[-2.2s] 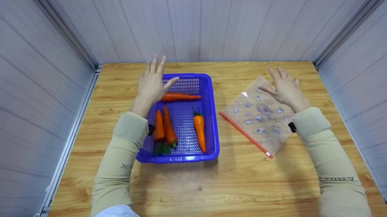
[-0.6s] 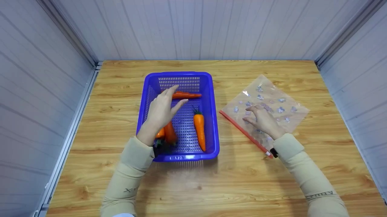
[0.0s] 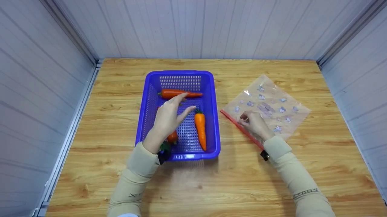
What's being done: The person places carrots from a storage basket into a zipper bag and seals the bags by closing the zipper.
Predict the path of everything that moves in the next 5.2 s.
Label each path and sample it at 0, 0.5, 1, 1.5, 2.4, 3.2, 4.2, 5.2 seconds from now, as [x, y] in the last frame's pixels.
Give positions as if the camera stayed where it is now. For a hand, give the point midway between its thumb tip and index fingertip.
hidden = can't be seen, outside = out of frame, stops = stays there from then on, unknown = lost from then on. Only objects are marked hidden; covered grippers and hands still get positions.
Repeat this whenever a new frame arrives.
clear zipper bag with red seal: [265, 113] [265, 113] [265, 113] [266, 113] [260, 111] [250, 119] [249, 120] [243, 116]
left hand: [189, 100] [195, 104] [200, 110] [209, 118] [229, 122] [239, 121] [229, 117] [216, 110]
right hand: [237, 119] [235, 123] [235, 123] [238, 123] [244, 111] [245, 105] [249, 105] [261, 104]

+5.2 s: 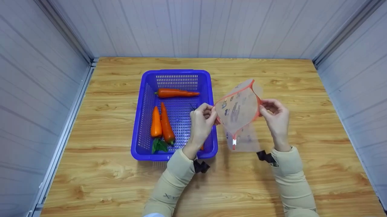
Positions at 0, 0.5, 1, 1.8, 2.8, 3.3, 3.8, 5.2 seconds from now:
clear zipper bag with red seal: [241, 116] [233, 117] [238, 110] [244, 113] [245, 118] [244, 118] stops
left hand: [214, 110] [214, 108] [211, 109] [220, 115] [204, 108] [198, 108] [197, 112] [194, 107]
right hand: [258, 103] [241, 113] [253, 113] [255, 111] [250, 115] [248, 115] [249, 116] [246, 117]

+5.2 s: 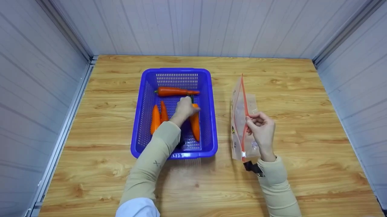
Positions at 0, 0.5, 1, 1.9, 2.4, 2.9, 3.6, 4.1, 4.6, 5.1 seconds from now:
clear zipper bag with red seal: [243, 119] [242, 119] [242, 120] [241, 120] [242, 121] [246, 120] [245, 114] [251, 110] [254, 108] [255, 108]
bright orange carrot with green leaves: [195, 121] [196, 113] [200, 100] [215, 98] [232, 101] [234, 108] [242, 123] [249, 116] [254, 115] [256, 114]
left hand: [194, 106] [195, 99] [196, 88] [216, 87] [228, 93] [233, 102] [234, 108] [231, 107] [220, 99] [201, 95]
right hand: [246, 117] [246, 117] [246, 116] [242, 116] [242, 115] [246, 114] [252, 110] [260, 104] [263, 102] [264, 102]

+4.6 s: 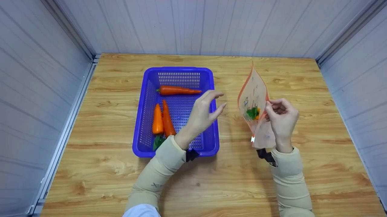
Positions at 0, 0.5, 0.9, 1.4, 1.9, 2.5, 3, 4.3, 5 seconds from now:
clear zipper bag with red seal: [256, 107] [257, 107] [255, 108] [253, 109] [252, 110] [250, 111] stops
left hand: [222, 98] [203, 94] [191, 91] [179, 87] [171, 85] [165, 88] stops
right hand: [266, 101] [267, 101] [265, 102] [264, 103] [262, 103] stops

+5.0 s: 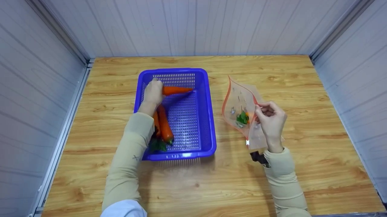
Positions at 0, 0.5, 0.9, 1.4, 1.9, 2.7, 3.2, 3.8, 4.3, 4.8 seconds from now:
long dark orange carrot: [173, 90] [178, 88] [180, 89] [189, 93] [202, 100] [226, 112] [236, 120] [240, 121] [245, 125] [247, 125]
left hand: [161, 91] [167, 90] [168, 91] [173, 96] [187, 102] [211, 110] [221, 111] [227, 114] [227, 116] [215, 104]
right hand: [255, 104] [255, 104] [255, 105] [254, 105] [255, 105] [255, 104] [255, 103] [257, 102] [260, 101] [262, 100]

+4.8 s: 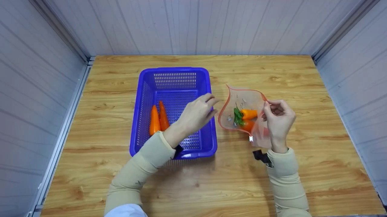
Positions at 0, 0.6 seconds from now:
left hand: [216, 104] [197, 96]

